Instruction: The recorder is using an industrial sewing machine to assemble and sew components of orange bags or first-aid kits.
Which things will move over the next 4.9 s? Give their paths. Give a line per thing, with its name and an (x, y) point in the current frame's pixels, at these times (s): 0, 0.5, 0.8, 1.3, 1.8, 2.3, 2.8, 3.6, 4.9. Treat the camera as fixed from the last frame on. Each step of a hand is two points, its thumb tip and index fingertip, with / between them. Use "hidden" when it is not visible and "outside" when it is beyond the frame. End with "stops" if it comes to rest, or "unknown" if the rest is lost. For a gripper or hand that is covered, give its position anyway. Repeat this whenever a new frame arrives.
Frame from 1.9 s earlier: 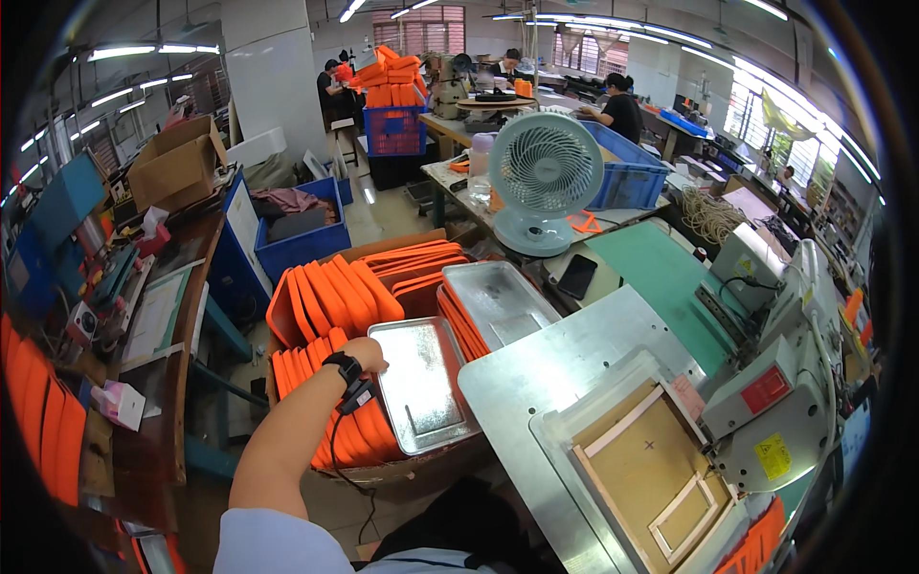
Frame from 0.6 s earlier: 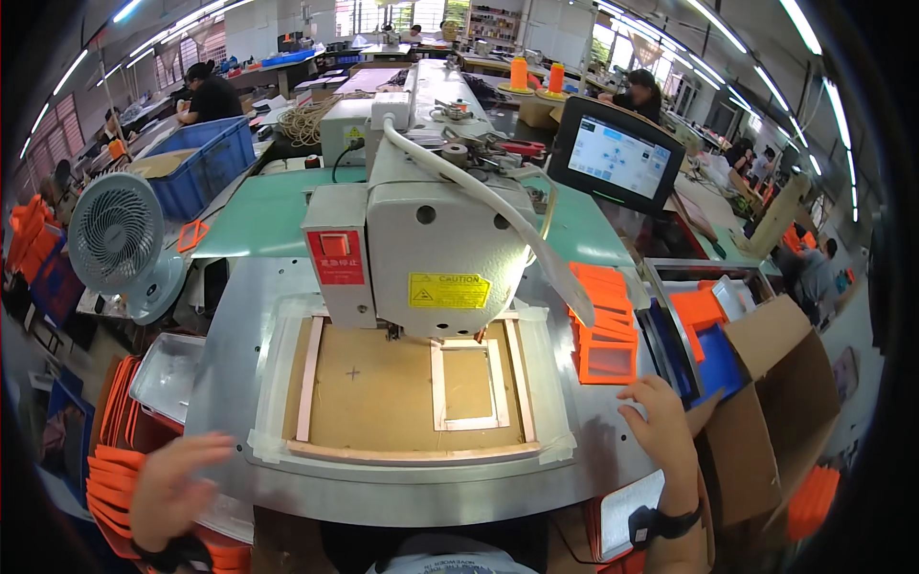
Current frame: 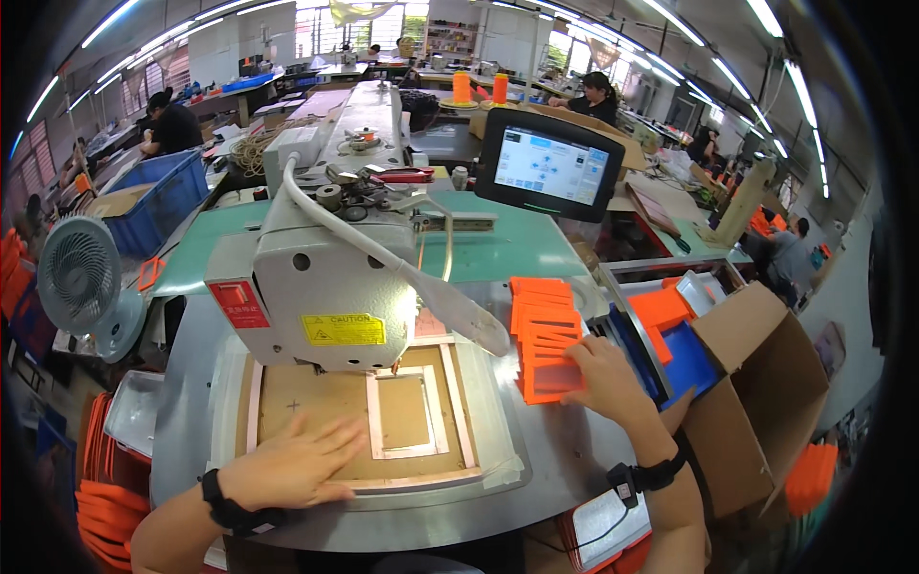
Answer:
orange-bordered clear window pocket: (553, 377) (512, 399) (425, 412) (415, 411) (411, 418) (408, 418) (409, 420) (402, 412) (399, 388)
left hand: (354, 492)/(359, 436) (321, 452)/(337, 423) (357, 440)/(380, 411) (369, 458)/(390, 420) (387, 454)/(394, 407) (382, 452)/(389, 405) (375, 448)/(390, 407) (392, 474)/(421, 449) (364, 450)/(392, 438)
right hand: (566, 399)/(571, 358) (536, 385)/(529, 373) (434, 385)/(420, 369) (435, 416)/(428, 380) (425, 430)/(414, 390) (438, 415)/(426, 384) (439, 411)/(424, 383) (437, 417)/(418, 382) (705, 521)/(702, 521)

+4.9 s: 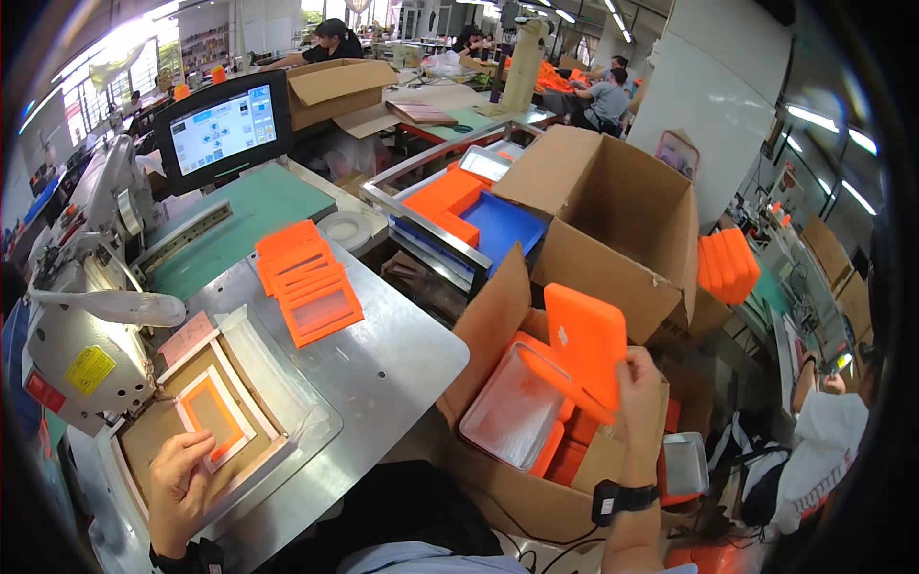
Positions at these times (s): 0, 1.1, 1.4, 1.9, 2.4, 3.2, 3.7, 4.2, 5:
orange panel with silver lining: (582, 352) (169, 490) (163, 457) (183, 449) (192, 448) (201, 445) (201, 437) stops
left hand: (203, 470)/(211, 447) (150, 558)/(132, 544) (146, 529)/(132, 517) (184, 533)/(174, 517) (186, 532)/(185, 517) (208, 510)/(187, 444) (208, 525)/(195, 443) (215, 525)/(198, 446) (233, 513)/(217, 440)
right hand: (614, 363)/(611, 365) (305, 458)/(267, 450) (283, 428)/(244, 418) (288, 418)/(257, 407) (291, 430)/(250, 383) (286, 437)/(236, 370) (257, 382)/(220, 355) (254, 416)/(223, 364) (285, 429)/(232, 361)

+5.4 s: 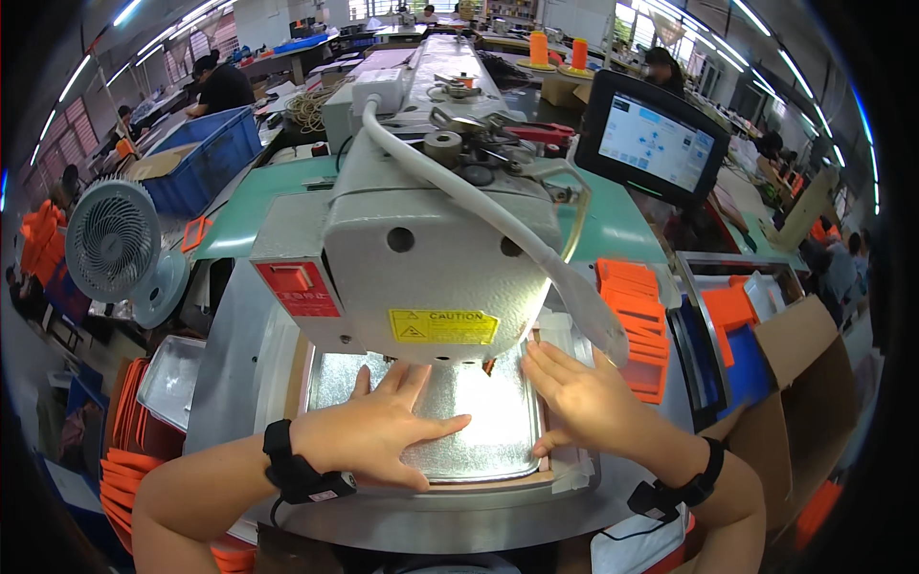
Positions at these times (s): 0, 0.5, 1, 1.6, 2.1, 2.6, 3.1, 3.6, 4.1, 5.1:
orange panel with silver lining: (427, 409) (421, 409) (430, 410) (383, 405) (400, 387) (420, 382) (450, 385) (439, 376) (428, 400) (373, 432)
left hand: (421, 486)/(463, 424) (414, 491)/(460, 425) (420, 489)/(466, 423) (375, 484)/(421, 424) (376, 444)/(417, 380) (377, 404)/(398, 357) (417, 403)/(422, 363) (423, 404)/(431, 355) (414, 461)/(413, 377) (325, 561)/(237, 431)
right hand: (537, 453)/(531, 361) (533, 454)/(527, 361) (532, 460)/(537, 370) (488, 459)/(501, 378) (487, 420)/(492, 354) (491, 369)/(485, 326) (527, 374)/(517, 312) (522, 376)/(512, 282) (528, 412)/(541, 361) (489, 391)/(487, 366)

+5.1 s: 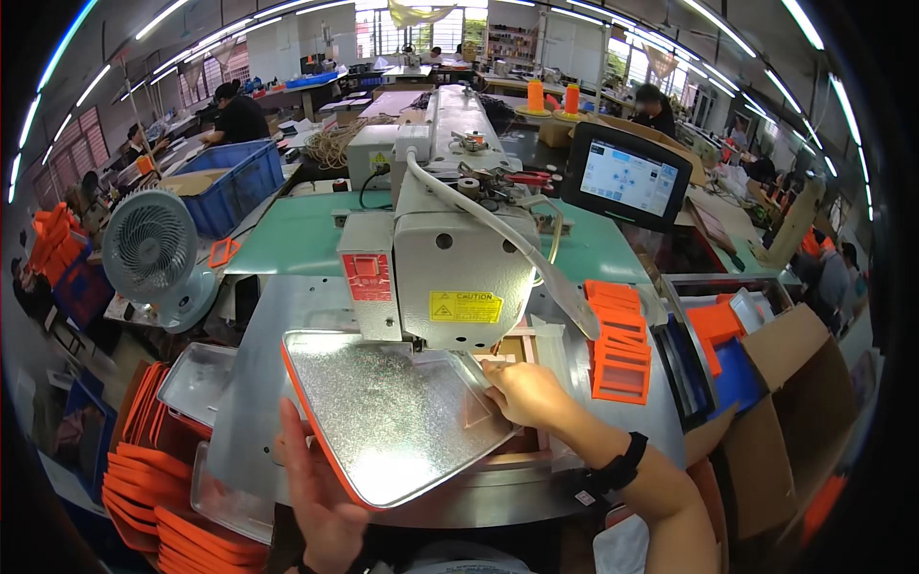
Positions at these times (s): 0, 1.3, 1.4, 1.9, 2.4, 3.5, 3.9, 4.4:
orange panel with silver lining: (395, 416) (258, 371) (244, 379) (238, 353) (225, 369) (182, 365) (167, 375) (163, 372)
left hand: (358, 507)/(282, 403) (244, 427)/(235, 397) (241, 432)/(235, 399) (226, 417)/(239, 383) (220, 410)/(233, 372) (224, 415)/(217, 399) (212, 417)/(215, 406) (208, 416)/(209, 405)
right hand: (491, 393)/(490, 372) (507, 346)/(511, 349) (515, 348)/(518, 350) (423, 468)/(411, 450) (431, 457)/(414, 445) (485, 382)/(491, 387) (493, 384)/(499, 388) (492, 388)/(497, 391)

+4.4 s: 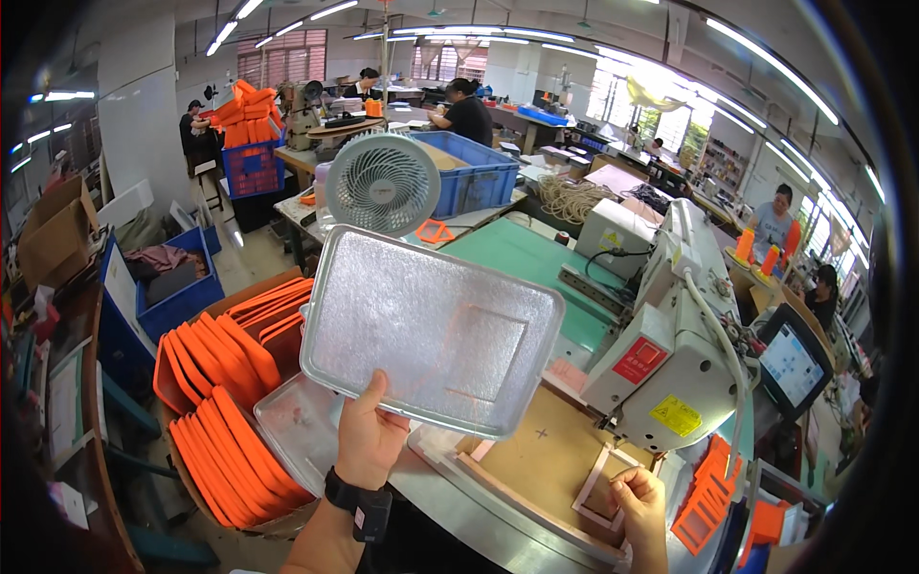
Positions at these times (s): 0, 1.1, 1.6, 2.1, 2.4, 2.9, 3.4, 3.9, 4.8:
orange panel with silver lining: (431, 331) (293, 413) (309, 422) (318, 410) stops
orange-bordered clear window pocket: (696, 527) (696, 527) (696, 527) (696, 527) (696, 527) (696, 527) (689, 530) (673, 490) (602, 493)
left hand: (375, 370)/(380, 360) (265, 407)/(232, 374) (280, 417)/(254, 379) (282, 416)/(277, 414) (442, 471)/(477, 452) (524, 477)/(562, 444) (535, 482)/(577, 465) (534, 481)/(576, 459) (543, 486)/(578, 460)
right hand: (614, 483)/(615, 487) (619, 486)/(617, 491) (616, 490)/(612, 495) (607, 500)/(605, 500) (554, 522)/(553, 514) (630, 562)/(638, 546) (689, 548)/(709, 535) (689, 492)/(688, 484) (619, 474)/(620, 472)

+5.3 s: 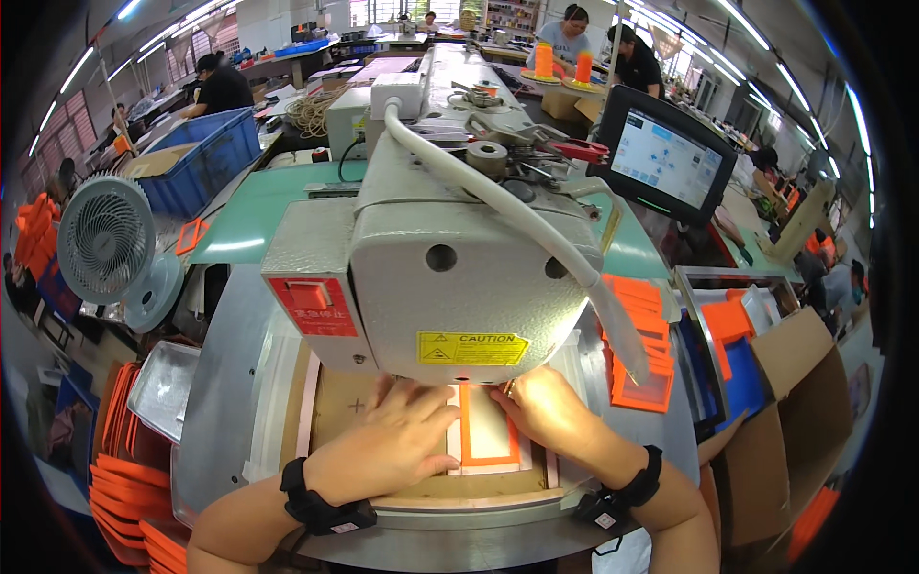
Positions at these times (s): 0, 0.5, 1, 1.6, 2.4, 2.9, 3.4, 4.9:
orange panel with silver lining: (622, 554) (622, 554) (622, 554) (619, 551) (618, 549) (690, 536) (596, 563) (427, 411)
left hand: (448, 464)/(456, 402) (452, 464)/(460, 399) (444, 461)/(478, 418) (433, 479)/(479, 462) (410, 453)/(452, 436) (402, 460)/(430, 442) outside (345, 482)/(356, 463)
right hand: (495, 395)/(499, 391) (524, 391)/(519, 377) (525, 415)/(523, 390) (517, 464)/(514, 398) (653, 572)/outside (694, 556)/(683, 552) (621, 529)/(602, 530) (553, 466)/(530, 439)

